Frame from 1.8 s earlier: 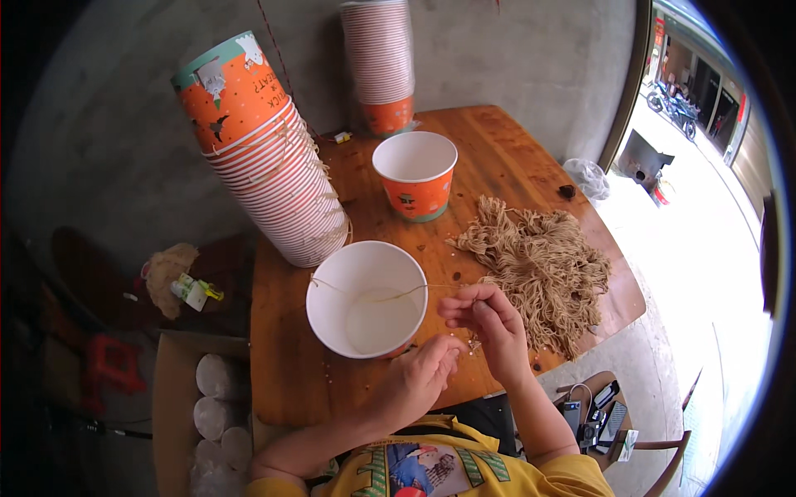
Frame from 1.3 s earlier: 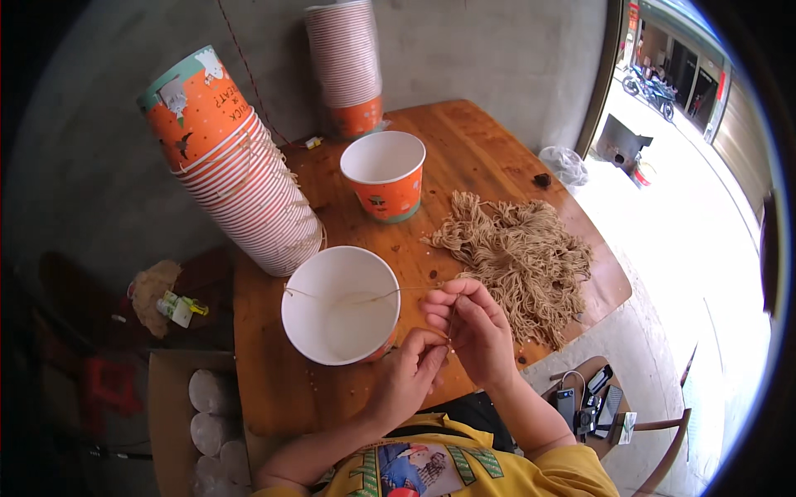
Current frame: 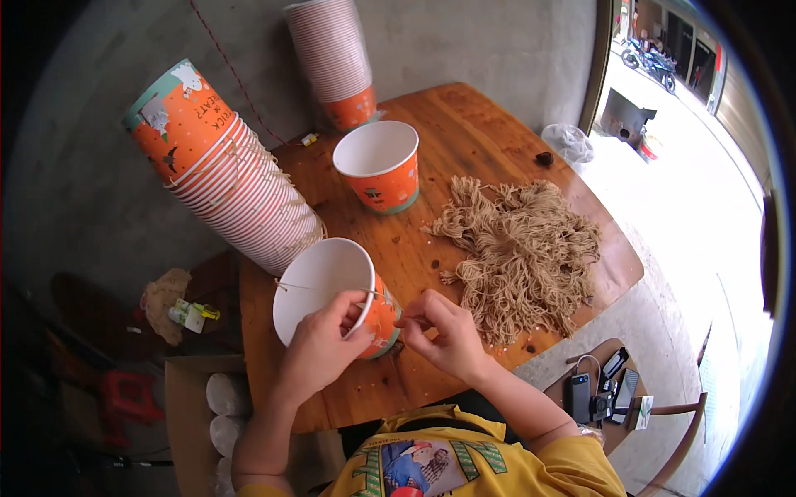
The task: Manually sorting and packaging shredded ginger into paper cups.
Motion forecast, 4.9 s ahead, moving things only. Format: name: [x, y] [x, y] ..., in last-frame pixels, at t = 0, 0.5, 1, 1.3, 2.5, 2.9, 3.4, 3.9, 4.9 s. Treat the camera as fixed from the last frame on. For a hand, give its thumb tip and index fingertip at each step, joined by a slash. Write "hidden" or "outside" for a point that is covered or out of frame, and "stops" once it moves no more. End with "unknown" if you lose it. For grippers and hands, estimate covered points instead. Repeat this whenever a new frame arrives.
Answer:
orange Halloween paper bucket: [338, 298] [333, 302] [335, 301] [336, 302] [341, 309] [351, 310] [345, 311] stops
piece of tan twine: [363, 292] [342, 290] [345, 289] [346, 290] [390, 299] [386, 298] [383, 298] [380, 283] [400, 276]
left hand: [366, 328]/[365, 300] [345, 331]/[349, 303] [349, 334]/[355, 297] [353, 336]/[360, 297] [381, 327]/[388, 316] [374, 326]/[382, 314] [377, 323]/[380, 316] [374, 302]/[375, 304] [404, 310]/[406, 305]
right hand: [406, 324]/[407, 316] [381, 318]/[385, 311] [380, 318]/[383, 311] [380, 318]/[383, 312] [407, 332]/[414, 322] [400, 325]/[407, 318] [393, 323]/[400, 318] [413, 324]/[422, 316] [417, 315]/[422, 307]

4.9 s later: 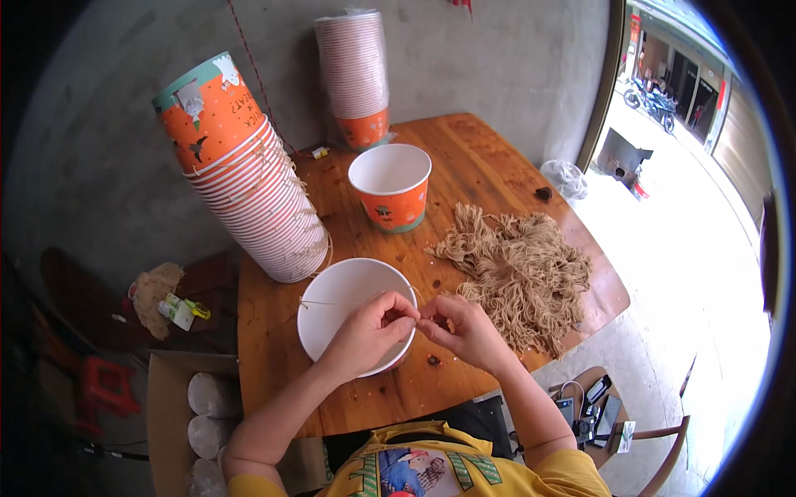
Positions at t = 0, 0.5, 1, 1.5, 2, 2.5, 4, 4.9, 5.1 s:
orange Halloween paper bucket: [356, 313] [369, 312] [384, 311] [391, 312] [393, 309] stops
piece of tan twine: [408, 290] [419, 286] [434, 297] [404, 297] [410, 291] [409, 293] [444, 296] stops
left hand: [409, 322]/[411, 317] [415, 305]/[417, 303] [439, 311]/[440, 311] [450, 316]/[456, 321] [448, 306]/[455, 313] [448, 307]/[453, 312] [444, 320]/[442, 308] stops
right hand: [422, 327]/[426, 321] [440, 330]/[447, 322] [449, 329]/[455, 319] [450, 305]/[455, 296] [460, 330]/[467, 318] [461, 325]/[467, 315] stops

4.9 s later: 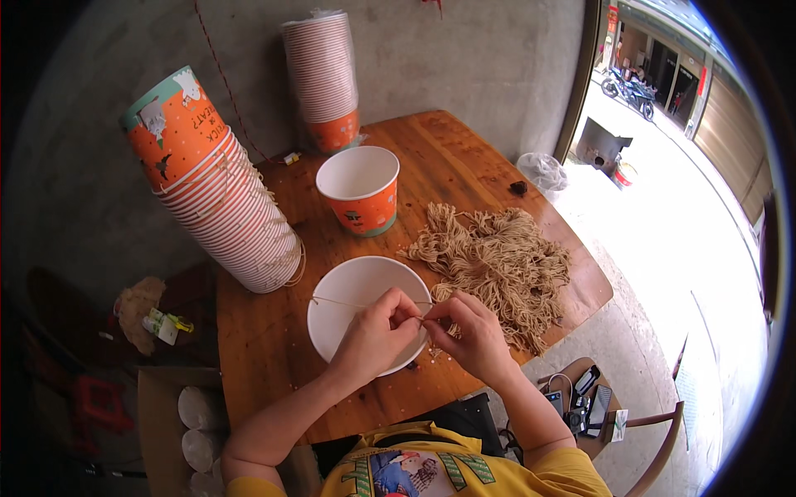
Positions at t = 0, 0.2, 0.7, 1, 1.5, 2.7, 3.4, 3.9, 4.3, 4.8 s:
piece of tan twine: [417, 303] [417, 303] [417, 303] [418, 303] [416, 303] [369, 301] stops
left hand: [413, 320]/[410, 315] [415, 320]/[413, 317] [415, 318]/[413, 318] [414, 318]/[415, 316] [417, 320]/[417, 318] [419, 317]/[415, 294] [429, 325]/[423, 302] [420, 324]/[417, 316] [419, 323]/[412, 317] [412, 324]/[407, 320]

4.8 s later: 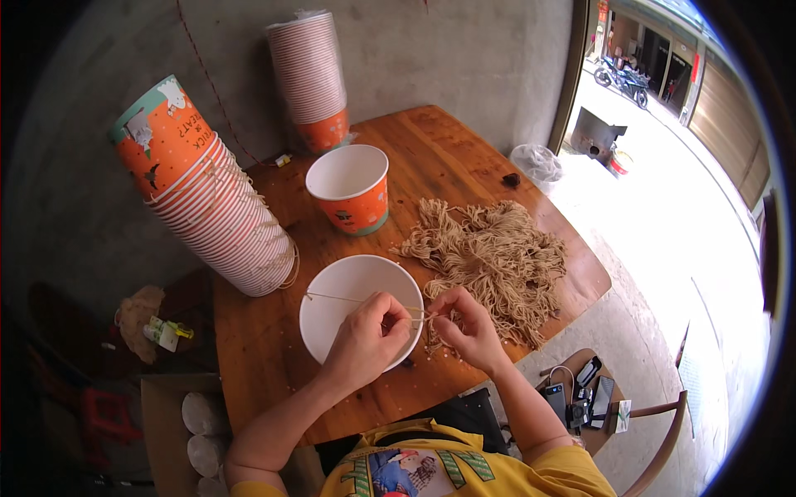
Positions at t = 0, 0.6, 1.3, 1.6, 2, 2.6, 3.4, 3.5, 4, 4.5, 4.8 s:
orange Halloween paper bucket: [362, 314] [362, 316] [340, 318] [342, 319] [331, 366] [256, 302] [154, 120] [154, 133] stops
orange Halloween paper bucket: [350, 189] [350, 189] [350, 189] [350, 189] [350, 189] [350, 189] [350, 189] [350, 189] [331, 243] [328, 290] [329, 293]
piece of tan twine: [359, 301] [364, 302] [352, 342] [350, 344] [307, 322] hidden hidden hidden hidden hidden hidden
left hand: [405, 322]/[400, 318] [413, 338]/[398, 328] [352, 367]/[342, 356] [359, 360]/[352, 357] [305, 356]/[298, 342] [268, 373]/[186, 312] [137, 139]/[110, 118] [148, 152]/[117, 125] [263, 288]/[246, 253] [316, 342]/[322, 329] [324, 351]/[328, 334]
right hand: [437, 322]/[434, 314] [435, 330]/[437, 319] [364, 343]/[361, 335] [361, 344]/[358, 335] [388, 314]/[385, 302] [322, 240]/[309, 217] [271, 139]/[287, 118] [304, 176]/[321, 148] [356, 278]/[351, 270] [463, 282]/[464, 276] [449, 308]/[449, 301]

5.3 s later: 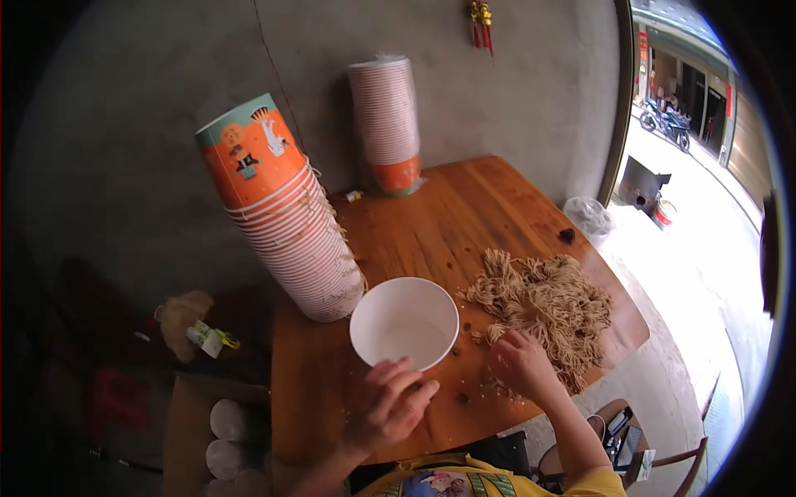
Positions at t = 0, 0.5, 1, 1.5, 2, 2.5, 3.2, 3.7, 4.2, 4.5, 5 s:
piece of tan twine: [493, 347] [441, 395] [438, 384] [439, 372] [417, 359] [418, 359] [443, 361] [438, 368] [448, 350] [458, 353] [460, 349]
left hand: [425, 398]/[435, 384] [433, 403]/[436, 392] [401, 381]/[405, 370] [391, 367]/[396, 355] [411, 360]/[419, 333] [416, 361]/[425, 334] [435, 352]/[433, 352] [441, 338]/[443, 338] [455, 350]/[456, 345] [455, 356]/[456, 360] [453, 350]/[454, 355]
right hand: [496, 364]/[498, 359] [450, 401]/[453, 393] [451, 385]/[455, 385] [439, 374]/[447, 372] [426, 361]/[438, 356] [426, 360]/[439, 354] [444, 369]/[450, 362] [440, 387]/[443, 377] [450, 343]/[454, 339] [456, 339]/[463, 337] [457, 360]/[467, 357]

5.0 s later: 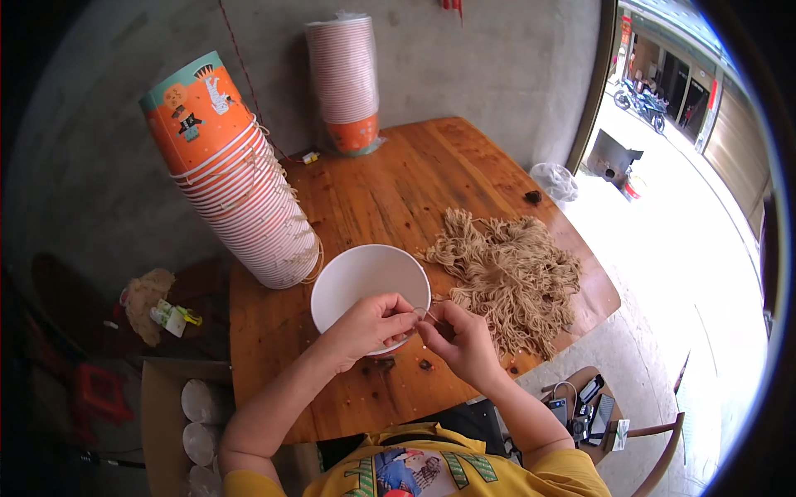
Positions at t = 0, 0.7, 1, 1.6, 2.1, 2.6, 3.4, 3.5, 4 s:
piece of tan twine: [420, 316] [420, 322] [415, 325] [405, 330] [402, 329] [402, 329] [414, 325] stops
left hand: [413, 317]/[414, 322] [409, 327]/[409, 312] [414, 334]/[429, 318] [396, 331]/[408, 310] [394, 330]/[395, 323] [394, 331]/[393, 318] [402, 324]/[397, 310] stops
right hand: [418, 328]/[428, 325] [424, 322]/[425, 320] [418, 332]/[421, 321] [410, 333]/[416, 331] [407, 335]/[413, 330] [406, 338]/[411, 331] [414, 332]/[416, 317] stops

